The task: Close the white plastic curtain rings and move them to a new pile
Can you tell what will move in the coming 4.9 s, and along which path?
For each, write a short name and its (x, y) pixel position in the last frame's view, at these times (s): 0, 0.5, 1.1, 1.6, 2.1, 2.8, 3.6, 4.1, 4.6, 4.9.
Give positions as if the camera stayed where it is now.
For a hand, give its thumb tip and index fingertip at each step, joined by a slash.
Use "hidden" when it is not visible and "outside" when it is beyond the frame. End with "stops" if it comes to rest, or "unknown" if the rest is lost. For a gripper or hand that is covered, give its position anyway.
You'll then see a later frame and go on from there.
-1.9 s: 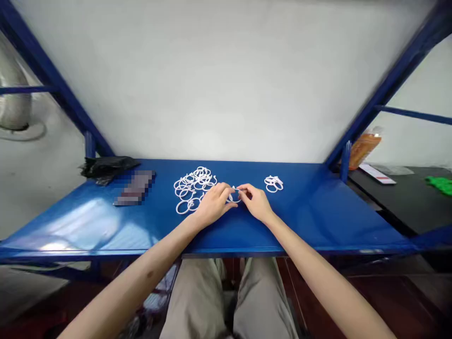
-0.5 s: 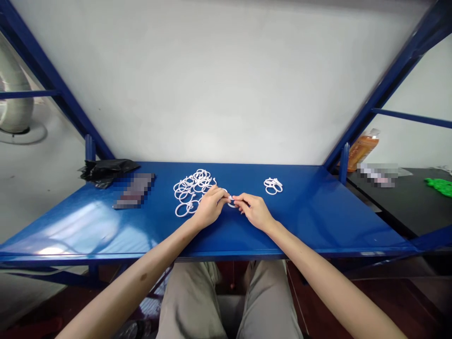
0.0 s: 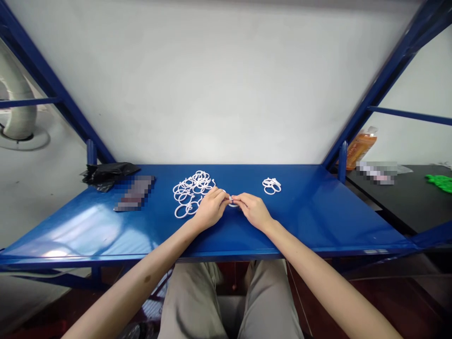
white plastic curtain ring: (232, 202) (267, 186) (264, 186) (256, 184) stops
white plastic curtain ring: hidden (221, 194) (222, 194) (229, 194) (234, 200) (232, 205) (267, 187) (260, 191) stops
left hand: (229, 198)/(230, 202) (221, 195)/(219, 194) (224, 198)/(220, 197) (229, 198)/(227, 198) (230, 198)/(230, 198) (228, 200)/(231, 205) (205, 188)/(205, 189) (206, 184)/(206, 188) (232, 200)/(232, 201) (236, 205)/(235, 207)
right hand: (234, 200)/(228, 201) (273, 182)/(270, 180) (271, 182)/(270, 183) (245, 192)/(243, 193) (237, 196)/(237, 195) (233, 204)/(231, 209) (270, 182)/(267, 181) (270, 181)/(268, 182) (240, 193)/(239, 191) (237, 196)/(238, 194)

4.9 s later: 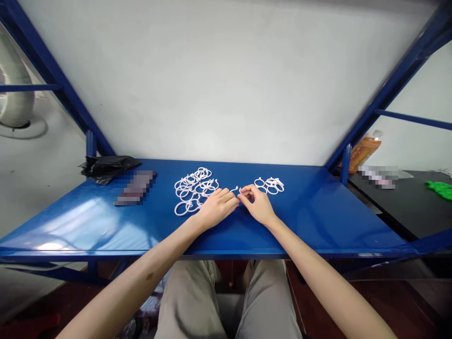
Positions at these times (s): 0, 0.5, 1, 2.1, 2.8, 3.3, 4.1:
white plastic curtain ring: (234, 193) (234, 198) (232, 200) (271, 186) hidden hidden hidden
left hand: (239, 204)/(237, 206) (232, 194)/(233, 195) (229, 194)/(228, 199) (208, 184)/(209, 187) (239, 201)/(235, 204) (232, 195)/(235, 189) (229, 198)/(230, 198)
right hand: (240, 194)/(241, 193) (238, 196)/(239, 194) (237, 199)/(233, 198) (270, 182)/(268, 180) (239, 195)/(238, 194) (241, 195)/(238, 195) (238, 199)/(234, 200)

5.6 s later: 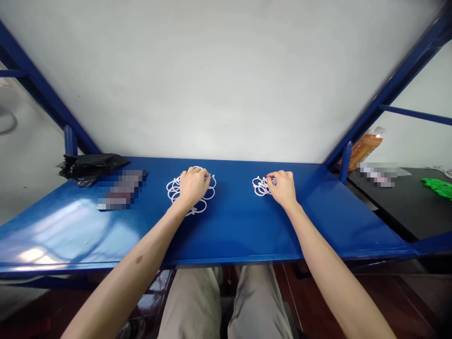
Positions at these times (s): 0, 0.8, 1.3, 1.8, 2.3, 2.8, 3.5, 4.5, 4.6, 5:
white plastic curtain ring: hidden (235, 191) (234, 195) (236, 191) (263, 178) (263, 173) hidden hidden hidden hidden
white plastic curtain ring: hidden (231, 200) (238, 205) (238, 202) (235, 190) (233, 196) (232, 193) (232, 195) (233, 195) (250, 180)
white plastic curtain ring: hidden hidden (197, 193) (197, 193) (197, 193) (197, 193) (197, 193) (197, 193) (197, 193) (211, 194)
left hand: (208, 176)/(208, 179) (234, 187)/(232, 186) (230, 192)/(233, 196) (237, 192)/(228, 191) (238, 197)/(235, 199) (233, 200)/(234, 201) (234, 198)/(233, 200) (226, 193)/(230, 195) (226, 194)/(231, 195) (224, 185)/(213, 184)
right hand: (268, 178)/(266, 178) (240, 192)/(237, 187) (237, 196)/(232, 197) (240, 191)/(241, 193) (267, 174)/(265, 176) (268, 170)/(264, 171) (258, 169)/(255, 171) (236, 192)/(234, 195) (236, 193)/(234, 196) (254, 176)/(250, 176)

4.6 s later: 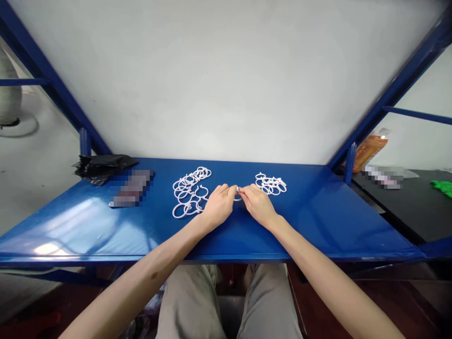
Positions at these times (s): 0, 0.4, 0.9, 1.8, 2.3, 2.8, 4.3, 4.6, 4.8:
white plastic curtain ring: (237, 194) (253, 180) (278, 176) (278, 176) hidden hidden hidden hidden hidden
white plastic curtain ring: (202, 192) (215, 193) (232, 194) (233, 195) (234, 190) (234, 191) (278, 180) (279, 180) hidden
left hand: (230, 193)/(235, 194) (228, 184)/(217, 184) (231, 197)/(237, 196) (236, 196)/(234, 186) (237, 193)/(236, 181) (237, 196)/(241, 184) (211, 179)/(204, 173) (208, 181)/(206, 178) (206, 179)/(209, 179)
right hand: (240, 192)/(237, 195) (257, 176)/(254, 176) (281, 173)/(278, 173) (276, 169)/(276, 167) (242, 189)/(235, 183) (242, 189)/(238, 189) (277, 174)/(275, 174) (279, 176)/(278, 176) (279, 176)/(278, 176)

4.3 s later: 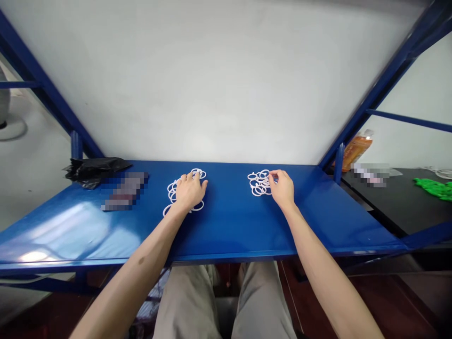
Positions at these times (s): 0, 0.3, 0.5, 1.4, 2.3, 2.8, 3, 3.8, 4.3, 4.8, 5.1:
white plastic curtain ring: hidden hidden hidden (229, 193) (231, 192) (237, 190) (239, 191) (234, 197) (230, 195) (230, 199) (234, 192)
white plastic curtain ring: hidden hidden hidden (226, 185) (212, 183) hidden hidden hidden hidden hidden hidden
left hand: (206, 180)/(199, 175) (202, 182)/(201, 180) (201, 181)/(203, 181) (225, 183)/(221, 181) (213, 183)/(213, 180) (230, 195)/(231, 187) (226, 191)/(232, 189) (229, 191)/(231, 190) (228, 186)/(230, 191) (227, 193)/(231, 198) (226, 189)/(228, 188)
right hand: (270, 174)/(268, 174) (272, 176)/(271, 176) (272, 177)/(272, 176) (229, 201)/(233, 194) (237, 194)/(234, 189) (241, 189)/(241, 182) (241, 190)/(239, 184) (237, 192)/(232, 190) (236, 192)/(235, 192) (234, 198)/(232, 203) (239, 189)/(236, 190)

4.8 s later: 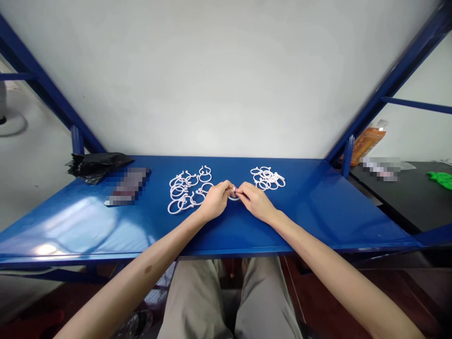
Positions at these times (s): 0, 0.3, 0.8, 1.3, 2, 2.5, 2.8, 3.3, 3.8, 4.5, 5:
white plastic curtain ring: (234, 194) (238, 186) (270, 179) (269, 180) hidden hidden hidden hidden hidden hidden hidden
white plastic curtain ring: hidden hidden (225, 189) (230, 191) (236, 188) (233, 194) (245, 183) (258, 173) hidden hidden hidden
white plastic curtain ring: (205, 170) (205, 170) (205, 170) (205, 170) (205, 170) (205, 170) (205, 170) (205, 172) (230, 178) (233, 189) (240, 180)
left hand: (230, 188)/(235, 193) (230, 184)/(232, 183) (226, 191)/(231, 189) (229, 194)/(223, 186) (235, 190)/(237, 177) (231, 189)/(237, 187) (226, 183)/(225, 175) (213, 183)/(210, 181) (231, 184)/(230, 187) (228, 187)/(232, 184) (224, 179)/(222, 173)
right hand: (238, 193)/(236, 198) (243, 184)/(240, 185) (271, 174)/(268, 174) (269, 174)/(267, 175) (242, 188)/(239, 183) (237, 193)/(233, 194) (248, 179)/(244, 180) (259, 171)/(258, 172) (242, 180)/(241, 182) (236, 185)/(234, 189) (244, 177)/(240, 176)

